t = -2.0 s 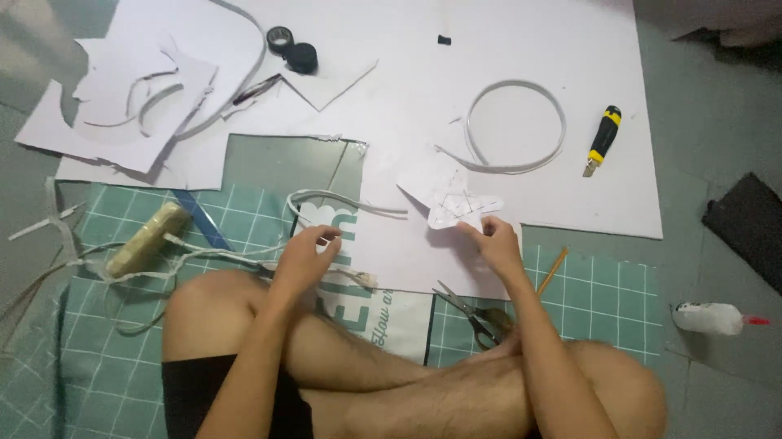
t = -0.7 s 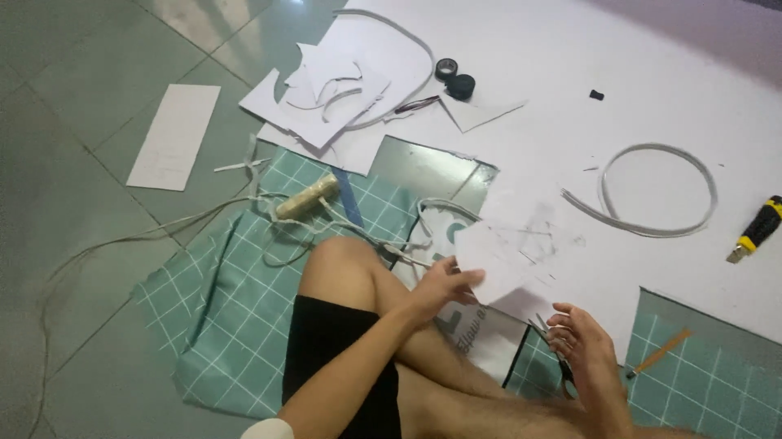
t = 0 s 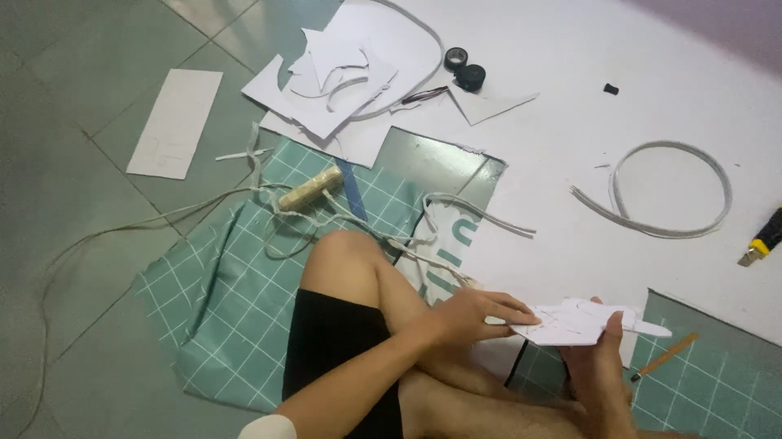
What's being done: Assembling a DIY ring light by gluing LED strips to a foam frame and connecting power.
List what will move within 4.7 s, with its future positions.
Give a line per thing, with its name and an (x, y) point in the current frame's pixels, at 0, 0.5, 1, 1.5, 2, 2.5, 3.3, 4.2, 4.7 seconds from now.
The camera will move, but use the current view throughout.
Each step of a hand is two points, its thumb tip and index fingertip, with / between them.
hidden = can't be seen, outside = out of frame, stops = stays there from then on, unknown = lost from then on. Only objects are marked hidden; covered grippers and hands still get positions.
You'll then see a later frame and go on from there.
white foam cutout with star drawing: (582, 323) (581, 322) (581, 321) (579, 326) (595, 361) (568, 315) (545, 268) (521, 289) (521, 289)
coiled white LED strip: (667, 189) (667, 189) (667, 189) (667, 189) (667, 189) (667, 189) (667, 189) (667, 189) (652, 217)
white power cord with clear connector: (391, 243) (391, 243) (391, 243) (391, 243) (391, 243) (391, 243) (391, 243) (391, 243) (404, 270)
left hand: (510, 335)/(536, 324) (516, 333)/(532, 322) (508, 331)/(532, 318) (515, 330)/(531, 320) (534, 336)/(533, 318) (521, 320)/(518, 316) (510, 301)/(510, 288) (468, 306)/(478, 292) (473, 308)/(478, 301)
right hand: (623, 316)/(588, 298) (627, 315)/(594, 295) (634, 321)/(610, 294) (660, 340)/(624, 299) (697, 360)/(613, 298) (617, 324)/(594, 316) (562, 325)/(561, 317) (601, 246)/(613, 232) (589, 253)/(594, 254)

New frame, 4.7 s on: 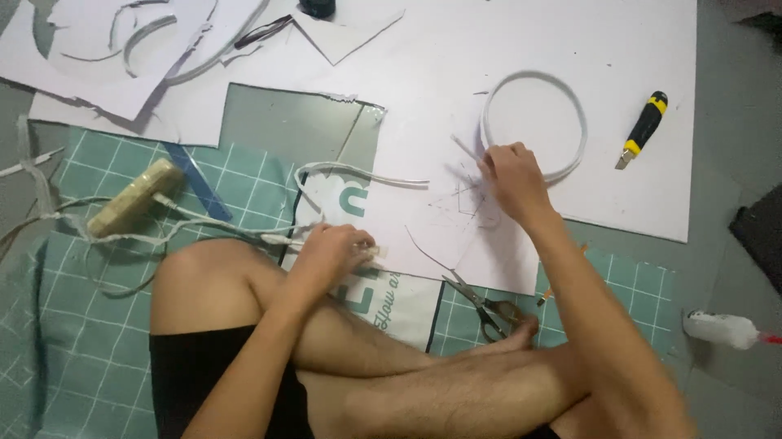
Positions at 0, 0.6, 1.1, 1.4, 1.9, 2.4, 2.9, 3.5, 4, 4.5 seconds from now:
coiled white LED strip: (533, 127) (486, 233) (464, 230) (456, 225) (460, 222) (459, 216) stops
left hand: (366, 258)/(371, 247) (374, 259)/(379, 244) (371, 260)/(374, 246) (373, 263)/(377, 248) (374, 266)/(378, 251) (375, 268)/(381, 254) (377, 267)/(382, 252) (378, 271)/(384, 255) (381, 261)/(383, 246) (382, 264)/(385, 248)
right hand: (481, 165)/(487, 164) (431, 255)/(437, 260) (424, 260)/(435, 284) (421, 266)/(437, 289) (413, 268)/(412, 267) (409, 262)/(410, 275) (408, 254)/(408, 274) (408, 256)/(407, 275) (412, 248)/(407, 264) (411, 251)/(407, 265)

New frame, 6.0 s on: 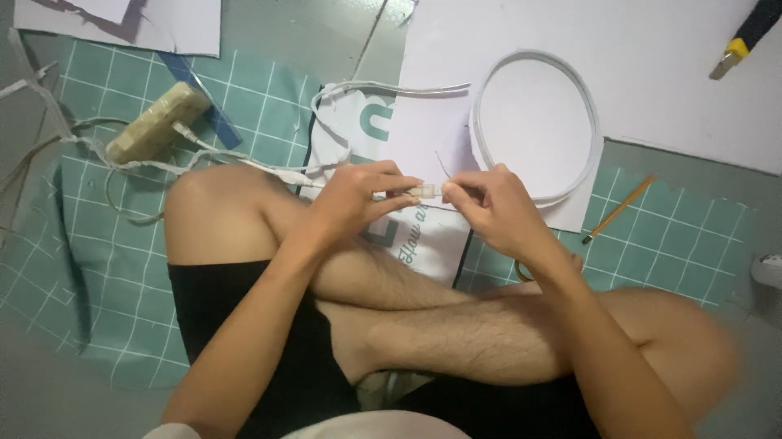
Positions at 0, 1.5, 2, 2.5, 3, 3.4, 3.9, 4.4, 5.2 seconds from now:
right hand: (449, 187)/(443, 203) (449, 185)/(442, 202) (442, 188)/(439, 215) (437, 185)/(437, 207) (437, 196)/(432, 200) (428, 198)/(427, 204) (438, 201)/(437, 191) (433, 200)/(429, 193) (433, 195)/(429, 195)

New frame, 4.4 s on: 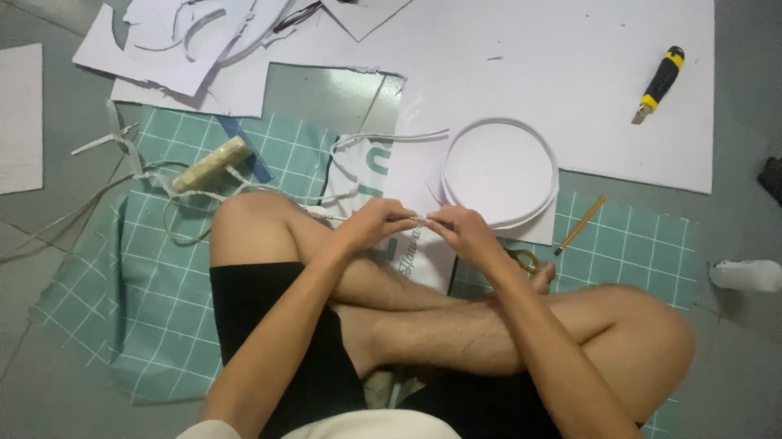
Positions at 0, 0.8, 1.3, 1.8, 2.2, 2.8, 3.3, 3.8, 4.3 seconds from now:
white power cord with clear connector: (312, 210) (317, 207) (312, 206) (319, 203) (327, 210) (323, 211) (321, 214) (323, 218) (322, 224)
left hand: (413, 227)/(418, 216) (407, 224)/(412, 220) (407, 216)/(410, 213) (417, 210)/(408, 230) (417, 219)/(410, 221) (419, 224)/(421, 215) (423, 221)/(425, 223) (427, 223)/(423, 231) (427, 223)/(417, 239)
right hand: (428, 222)/(426, 220) (429, 223)/(426, 225) (429, 216)/(427, 216) (439, 214)/(439, 217) (437, 217)/(440, 211) (430, 222)/(433, 219) (429, 223)/(430, 228) (437, 224)/(436, 225) (482, 205)/(487, 190)

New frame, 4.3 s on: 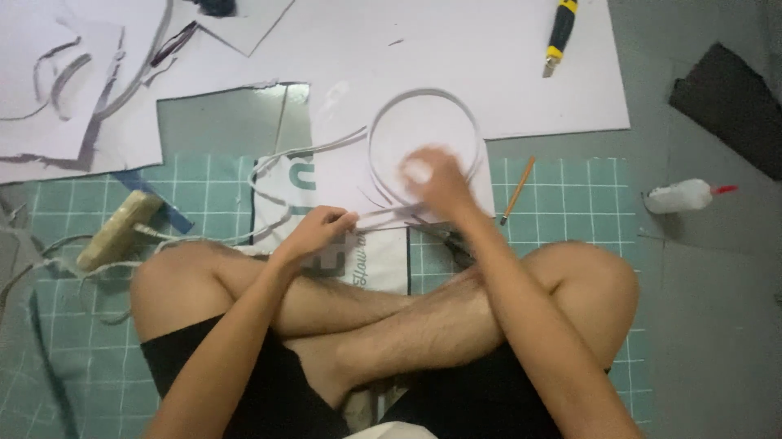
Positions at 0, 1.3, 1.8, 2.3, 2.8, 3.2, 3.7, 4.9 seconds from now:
coiled white LED strip: (425, 149) (436, 147) (442, 152) (444, 138) (442, 108) (440, 143) (430, 149) (422, 133)
white power cord with clear connector: (242, 249) (246, 245) (244, 245) (249, 243) (251, 249) (249, 245) (242, 238) (234, 222)
left hand: (355, 215)/(350, 235) (357, 208)/(357, 221) (351, 220)/(345, 239) (352, 200)/(351, 224) (347, 198)/(343, 220) (352, 211)/(354, 217) (349, 221)/(356, 206) (340, 201)/(346, 195)
right hand: (405, 182)/(406, 165) (489, 157)/(497, 153) (495, 139)/(509, 132) (504, 133)/(511, 129) (509, 118)/(511, 101) (496, 153)/(505, 147) (365, 211)/(362, 202) (365, 197)/(359, 192)

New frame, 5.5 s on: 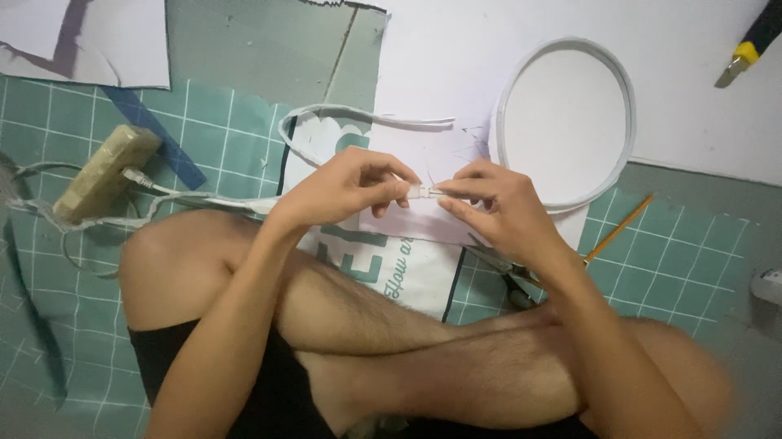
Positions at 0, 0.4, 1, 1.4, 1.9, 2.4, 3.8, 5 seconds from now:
left hand: (403, 188)/(418, 182) (405, 212)/(413, 188) (405, 206)/(415, 190) stops

